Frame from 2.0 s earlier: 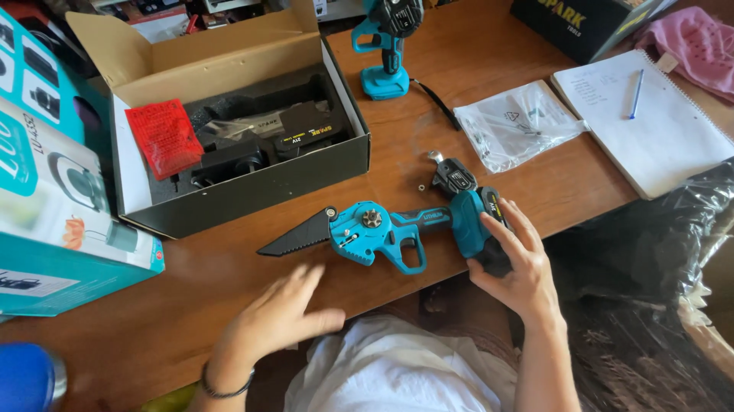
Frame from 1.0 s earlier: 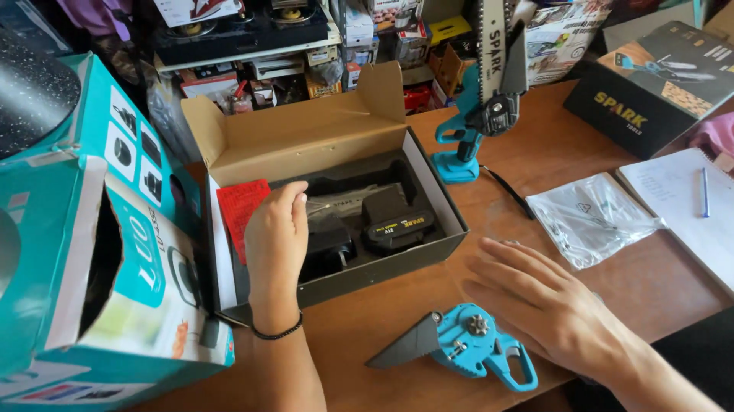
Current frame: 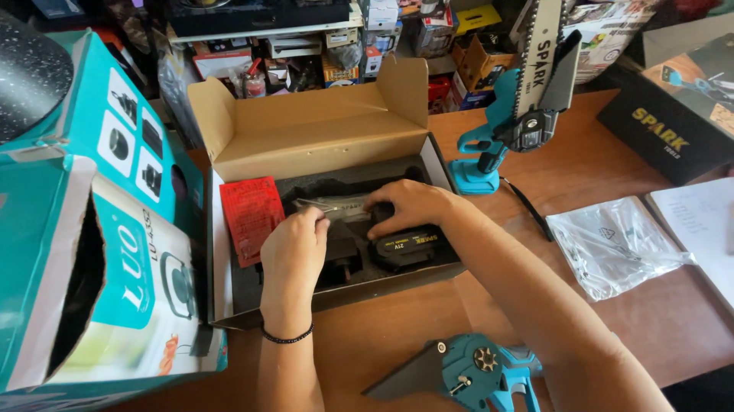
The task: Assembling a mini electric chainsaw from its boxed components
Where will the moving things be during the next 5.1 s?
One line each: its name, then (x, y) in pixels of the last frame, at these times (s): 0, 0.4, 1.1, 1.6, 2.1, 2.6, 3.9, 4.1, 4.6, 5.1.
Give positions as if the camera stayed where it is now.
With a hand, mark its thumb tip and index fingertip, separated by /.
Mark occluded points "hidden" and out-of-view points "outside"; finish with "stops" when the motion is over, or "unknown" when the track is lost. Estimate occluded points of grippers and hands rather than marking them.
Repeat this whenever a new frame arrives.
silver SPARK guide bar: (342, 208) (342, 208) (342, 208) (342, 208) (342, 208) (337, 205) (289, 161) (304, 162) (335, 180) (346, 156)
small clear plastic sleeve: hidden hidden hidden hidden hidden hidden (296, 129) (316, 133) (353, 163) (360, 146)
long clear plastic bag: (326, 207) (326, 207) (326, 207) (326, 207) (341, 205) (340, 203) (348, 213) (351, 200) (362, 215) (362, 215)
left hand: (326, 221)/(324, 222) (306, 207)/(305, 208) (303, 199)/(300, 192) (309, 200)/(302, 191) (308, 200)/(303, 192) (308, 200)/(303, 192) (289, 182)/(282, 180) (302, 183)/(292, 179) (334, 193)/(325, 188) (295, 180)/(292, 179)
right hand: (370, 237)/(364, 211) (366, 203)/(374, 199) (362, 201)/(372, 199) (361, 197)/(376, 197) (366, 202)/(366, 196) (362, 197)/(361, 193) (367, 181)/(364, 182) (372, 177)/(370, 172) (361, 177)/(364, 166) (384, 140)/(378, 137)

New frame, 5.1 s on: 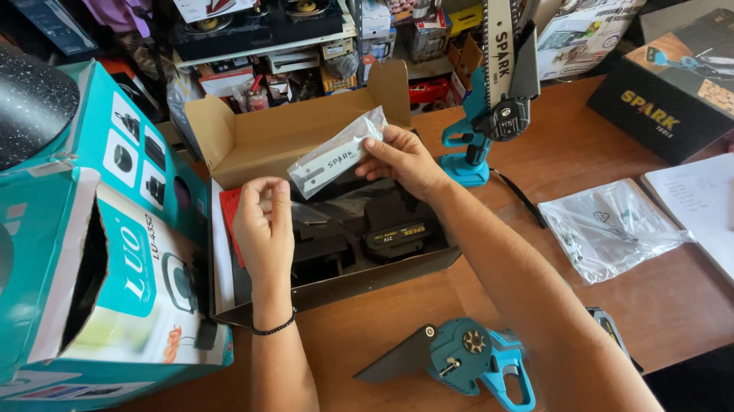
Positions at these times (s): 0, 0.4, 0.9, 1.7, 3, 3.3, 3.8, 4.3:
silver SPARK guide bar: (336, 160) (335, 167) (332, 174) (265, 198) (363, 271) (469, 407) (477, 397) (423, 368)
small clear plastic sleeve: (344, 149) (346, 147) (350, 146) (360, 188) (397, 211) stops
left hand: (281, 184)/(279, 183) (299, 185)/(289, 187) (304, 187)/(297, 189) (228, 186)/(229, 188) (347, 235)/(339, 232) (554, 411)/(558, 352) outside/(519, 358) (421, 404)/(420, 373)
right hand: (367, 141)/(362, 139) (363, 144)/(360, 142) (359, 150)/(355, 149) (377, 177)/(380, 148) (489, 361)/(482, 324) outside/(565, 352) outside/(522, 409) (496, 400)/(498, 366)

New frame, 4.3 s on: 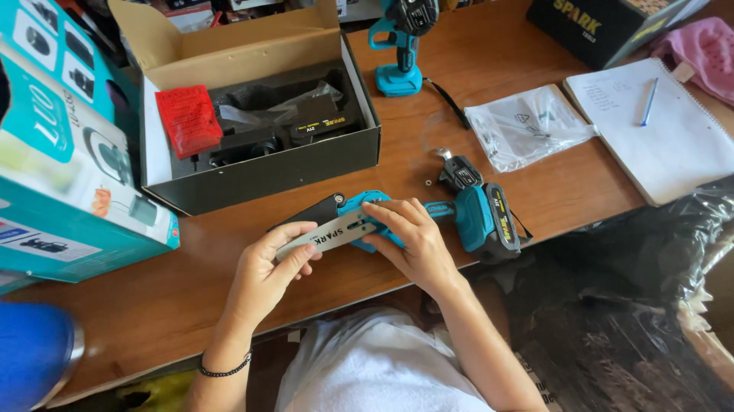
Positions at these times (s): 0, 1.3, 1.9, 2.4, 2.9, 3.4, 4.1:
silver SPARK guide bar: (328, 236) (361, 253) (367, 240) (370, 250) (366, 247) (339, 232) (324, 228)
left hand: (311, 249)/(314, 229) (353, 265)/(341, 228) (331, 252)/(332, 234) (332, 251)/(335, 234) (339, 257)/(343, 230) (313, 251)/(307, 227) (299, 249)/(291, 229)
right hand: (364, 235)/(363, 205) (367, 262)/(371, 254) (381, 250)/(381, 234) (372, 271)/(382, 244) (364, 260)/(377, 237) (359, 244)/(370, 207) (369, 230)/(367, 212)

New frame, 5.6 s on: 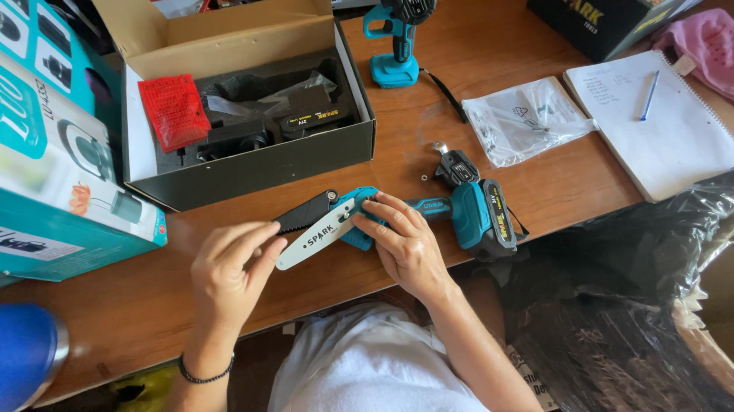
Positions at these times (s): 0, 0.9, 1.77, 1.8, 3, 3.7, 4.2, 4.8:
red chain packet: (174, 111) (174, 111) (174, 111) (174, 111) (174, 111) (174, 111) (170, 97) (183, 75)
left hand: (280, 241)/(277, 223) (286, 216)/(282, 210) (324, 246)/(327, 215) (324, 246)/(327, 215) (303, 251)/(283, 232) (297, 258)/(261, 220) (195, 112)/(172, 97) (163, 81)/(163, 93)

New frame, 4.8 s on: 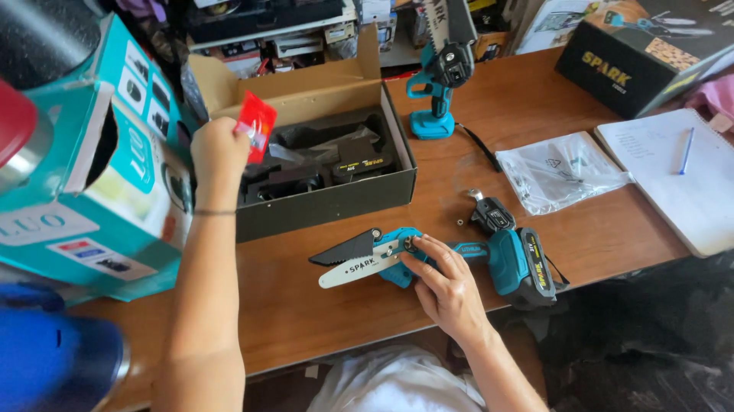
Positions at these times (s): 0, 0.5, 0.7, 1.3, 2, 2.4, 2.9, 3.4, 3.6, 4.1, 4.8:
silver SPARK guide bar: (360, 265) (357, 260) (352, 261) (352, 259) (351, 262) (350, 267) (349, 268) (350, 272) (351, 276) (378, 284) (443, 200)
red chain packet: (255, 126) (352, 116) (352, 114) (344, 101) (345, 100) (343, 98) (337, 96) (330, 92) (330, 91) (330, 91) (368, 147)
left hand: (238, 130)/(236, 140) (332, 124)/(331, 128) (332, 121)/(334, 124) (328, 112)/(327, 119) (328, 110)/(326, 118) (325, 109)/(325, 115) (319, 107)/(319, 114) (313, 104)/(313, 109) (312, 103)/(312, 111) (312, 103)/(312, 111) (349, 145)/(353, 143)
right hand: (424, 272)/(402, 257) (398, 275)/(396, 253) (368, 274)/(391, 252) (365, 264)/(379, 259) (368, 263)/(364, 264) (369, 267)/(367, 264) (364, 268)/(363, 271) (366, 268)/(367, 268) (367, 271)/(369, 272) (392, 273)/(393, 277) (411, 182)/(429, 145)

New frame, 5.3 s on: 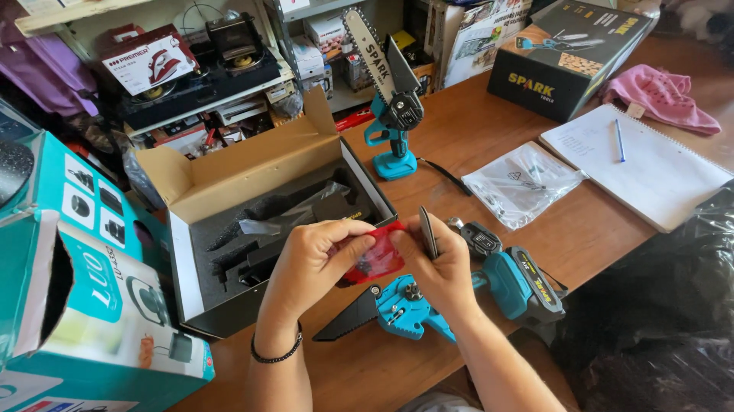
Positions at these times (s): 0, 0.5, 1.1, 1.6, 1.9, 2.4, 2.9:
silver SPARK guide bar: (429, 233) (427, 229) (425, 238) (421, 242) (436, 256) (374, 297) (451, 258)
red chain packet: (372, 255) (369, 263) (340, 212) (347, 211) (378, 195) (384, 217) (358, 213)
left hand: (373, 240)/(377, 236) (370, 243)/(377, 242) (314, 200)/(314, 199) (313, 199)/(314, 197) (351, 214)/(327, 184) (374, 227)/(381, 239) (354, 216)/(371, 210)
right hand: (395, 229)/(396, 234) (392, 236)/(393, 236) (381, 253)/(385, 227) (385, 254)/(391, 245) (399, 250)/(403, 245) (378, 282)/(358, 265) (416, 249)/(416, 237)

